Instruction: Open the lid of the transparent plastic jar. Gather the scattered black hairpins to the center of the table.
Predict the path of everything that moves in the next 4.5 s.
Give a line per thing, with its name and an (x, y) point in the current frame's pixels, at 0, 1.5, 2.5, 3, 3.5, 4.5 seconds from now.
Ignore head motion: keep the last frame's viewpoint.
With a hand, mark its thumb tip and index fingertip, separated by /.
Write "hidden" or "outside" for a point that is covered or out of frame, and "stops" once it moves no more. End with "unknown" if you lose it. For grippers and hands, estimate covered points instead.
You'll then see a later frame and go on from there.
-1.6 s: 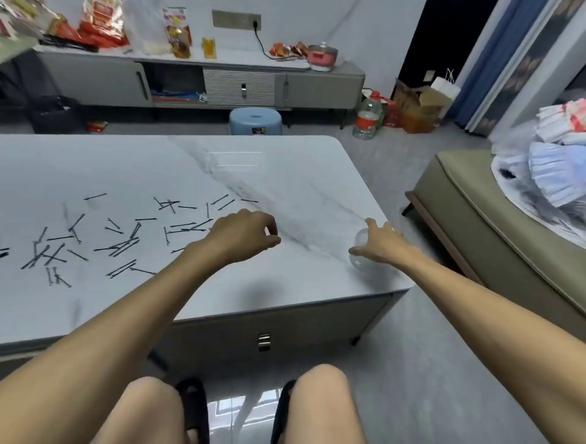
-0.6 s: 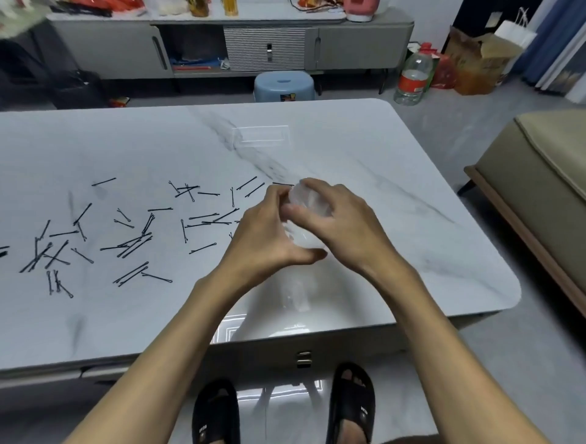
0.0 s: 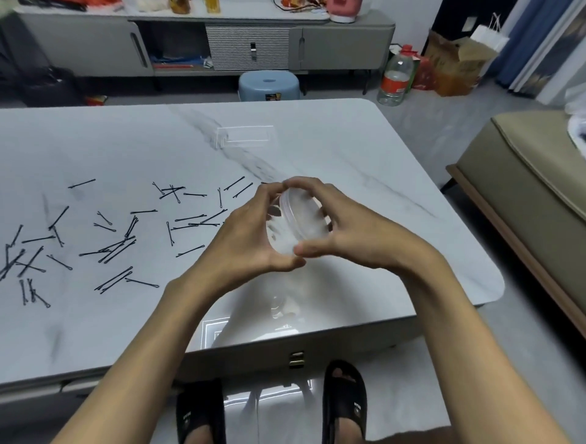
transparent plastic jar: (286, 232) (312, 236) (131, 252) (283, 255) (298, 254) (298, 254)
round transparent lid: (303, 216) (396, 244) (405, 243) stops
left hand: (305, 261)/(291, 190) (318, 267)/(305, 204) (135, 279)/(119, 224) (181, 279)/(179, 252) (150, 254)/(150, 237) (23, 224)/(10, 214)
right hand: (291, 247)/(283, 186) (385, 233)/(392, 219) (168, 235)/(173, 247) (308, 242)/(304, 250) (252, 203)/(276, 184) (174, 196)/(190, 183)

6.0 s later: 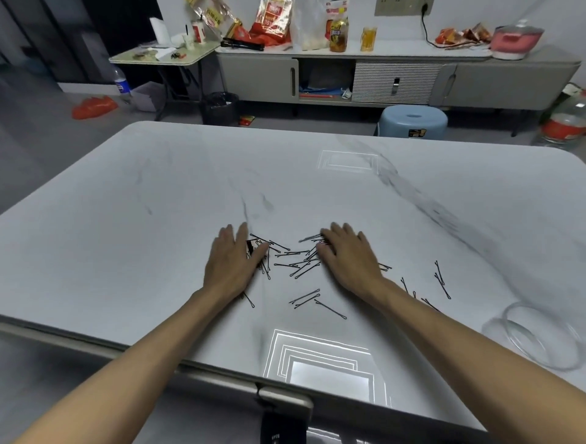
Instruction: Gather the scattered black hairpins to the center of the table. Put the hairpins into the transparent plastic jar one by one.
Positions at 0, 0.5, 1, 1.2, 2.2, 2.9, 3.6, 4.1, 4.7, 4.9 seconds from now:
transparent plastic jar: (534, 337) (534, 337) (534, 337) (534, 337) (534, 337) (477, 304) (269, 248) (275, 246) (299, 248) (306, 253)
pile of black hairpins: (288, 258) (322, 262) (324, 266) (325, 262) (339, 271) (323, 283) stops
small bunch of black hairpins: hidden hidden hidden hidden hidden hidden hidden (337, 261) (349, 244) (338, 237)
thick black hair clip: hidden (293, 267) (304, 272) (305, 269) hidden (315, 289) stops
left hand: (263, 242)/(243, 223) (301, 275)/(285, 249) (309, 294)/(294, 243) (323, 280)/(308, 235) (335, 265)/(320, 250) (423, 339)/(408, 259) (290, 265)/(251, 220) (297, 263)/(258, 218) (319, 272)/(286, 220) (324, 280)/(294, 224)
right hand: (321, 244)/(321, 234) (376, 272)/(397, 255) (333, 328)/(364, 261) (320, 294)/(350, 243) (342, 284)/(342, 254) (440, 316)/(464, 255) (339, 258)/(341, 259) (353, 262)/(346, 262) (360, 243)/(353, 245) (349, 237)/(343, 234)

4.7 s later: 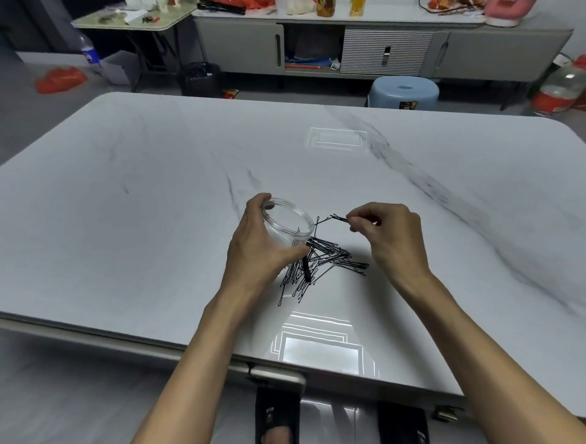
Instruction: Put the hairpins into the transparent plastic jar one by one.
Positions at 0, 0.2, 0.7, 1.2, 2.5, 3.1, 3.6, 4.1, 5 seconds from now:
transparent plastic jar: (287, 224) (295, 230) (289, 229) (286, 225) (259, 219) (263, 222) (263, 218) (267, 219) (272, 219)
small bunch of black hairpins: (341, 219) (329, 212) hidden hidden hidden hidden hidden hidden hidden
left hand: (309, 249)/(273, 195) (315, 257)/(282, 199) (309, 257)/(276, 196) (308, 252)/(271, 194) (280, 245)/(243, 189) (288, 248)/(252, 190) (296, 240)/(250, 187) (296, 240)/(252, 188) (303, 243)/(260, 188)
right hand: (352, 218)/(345, 219) (340, 211)/(335, 208) (344, 224)/(340, 222) (352, 247)/(346, 248) (325, 223)/(320, 222) (272, 214)/(273, 206) (325, 230)/(323, 231) (348, 237)/(338, 236) (355, 264)/(361, 263)

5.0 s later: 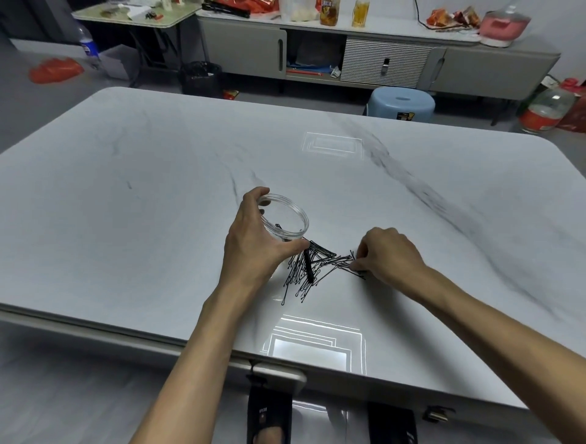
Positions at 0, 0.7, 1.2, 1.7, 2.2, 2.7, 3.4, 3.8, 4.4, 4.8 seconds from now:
transparent plastic jar: (282, 220) (289, 223) (285, 220) (286, 221) (277, 218) (279, 217) (281, 218) (278, 219) (270, 215) (273, 216)
black hairpin: (352, 260) (317, 214) hidden hidden hidden hidden hidden hidden hidden hidden
black hairpin: hidden hidden (353, 270) (349, 236) hidden hidden hidden hidden hidden hidden
black hairpin: hidden hidden hidden hidden hidden hidden (331, 270) (302, 201) hidden hidden
thick black hair clip: (309, 266) (309, 266) (309, 266) (309, 266) (309, 266) (309, 266) (309, 266) (309, 266) (309, 266) (309, 253)
left hand: (310, 244)/(270, 190) (315, 248)/(278, 191) (310, 245)/(272, 190) (313, 246)/(274, 190) (303, 240)/(262, 188) (305, 239)/(265, 187) (307, 239)/(266, 187) (306, 241)/(264, 188) (298, 236)/(257, 186) (299, 236)/(258, 186)
right hand: (356, 267)/(362, 266) (330, 214)/(324, 215) (349, 272)/(357, 264) (375, 247)/(364, 242) (318, 244)/(319, 236) (337, 268)/(334, 268) (338, 265)/(338, 264) (325, 202)/(320, 201) (308, 244)/(315, 237) (327, 256)/(328, 256)

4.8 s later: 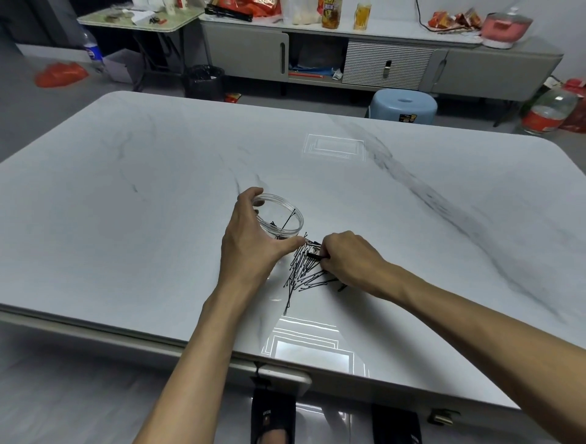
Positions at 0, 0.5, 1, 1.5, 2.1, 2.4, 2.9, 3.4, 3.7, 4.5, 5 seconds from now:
transparent plastic jar: (277, 219) (279, 219) (291, 223) (280, 218) (282, 219) (286, 220) (276, 216) (275, 217) (280, 218) (259, 212) (260, 213)
thick black hair clip: (315, 256) (323, 260) (306, 212) (286, 218) hidden hidden hidden hidden hidden hidden hidden
black hairpin: hidden hidden hidden (318, 245) (318, 183) hidden hidden hidden hidden hidden hidden
black hairpin: hidden hidden hidden hidden hidden hidden (314, 243) (318, 186) hidden hidden hidden
left hand: (304, 239)/(263, 190) (305, 240)/(265, 190) (315, 246)/(278, 191) (307, 239)/(265, 188) (310, 241)/(269, 189) (310, 241)/(271, 189) (302, 237)/(260, 187) (303, 238)/(261, 187) (305, 239)/(265, 188) (288, 229)/(241, 185) (288, 229)/(242, 186)
right hand: (332, 259)/(332, 259) (335, 258)/(328, 257) (307, 215)/(296, 212) (327, 252)/(329, 249) (333, 194)/(333, 196) (298, 201)/(296, 200) (330, 246)/(330, 249) (333, 195)/(329, 197) (289, 211)/(281, 205) (305, 235)/(296, 236) (302, 238)/(299, 241)

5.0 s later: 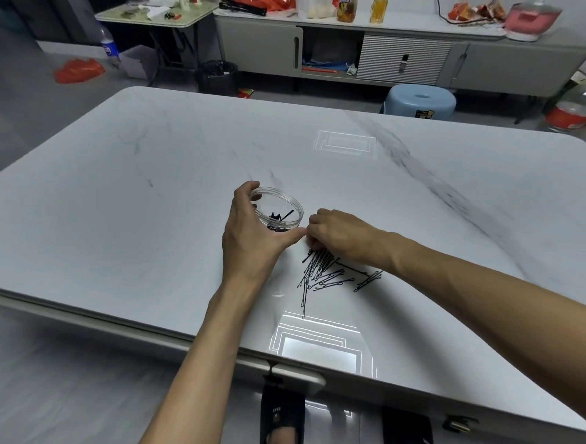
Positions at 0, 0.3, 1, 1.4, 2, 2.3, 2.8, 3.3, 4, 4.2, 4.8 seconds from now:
transparent plastic jar: (277, 211) (277, 210) (276, 209) (279, 210) (288, 211) (283, 209) (286, 210) (285, 210) (277, 209) stops
black hairpin: (311, 249) (323, 215) hidden hidden hidden hidden hidden hidden hidden hidden hidden
black hairpin: hidden hidden hidden (317, 260) (288, 203) hidden hidden hidden hidden hidden hidden
left hand: (305, 228)/(258, 183) (305, 229)/(260, 183) (303, 227)/(257, 183) (306, 229)/(261, 183) (314, 232)/(272, 183) (311, 230)/(266, 182) (313, 230)/(268, 182) (312, 231)/(268, 182) (305, 229)/(260, 181) stops
right hand: (317, 237)/(314, 240) (350, 216)/(338, 218) (326, 250)/(318, 247) (331, 246)/(321, 252) (305, 195)/(299, 192) (321, 218)/(317, 213) (330, 246)/(324, 249) (340, 248)/(336, 255) (315, 202)/(310, 200) (336, 255)/(331, 255) (313, 263)/(301, 267)

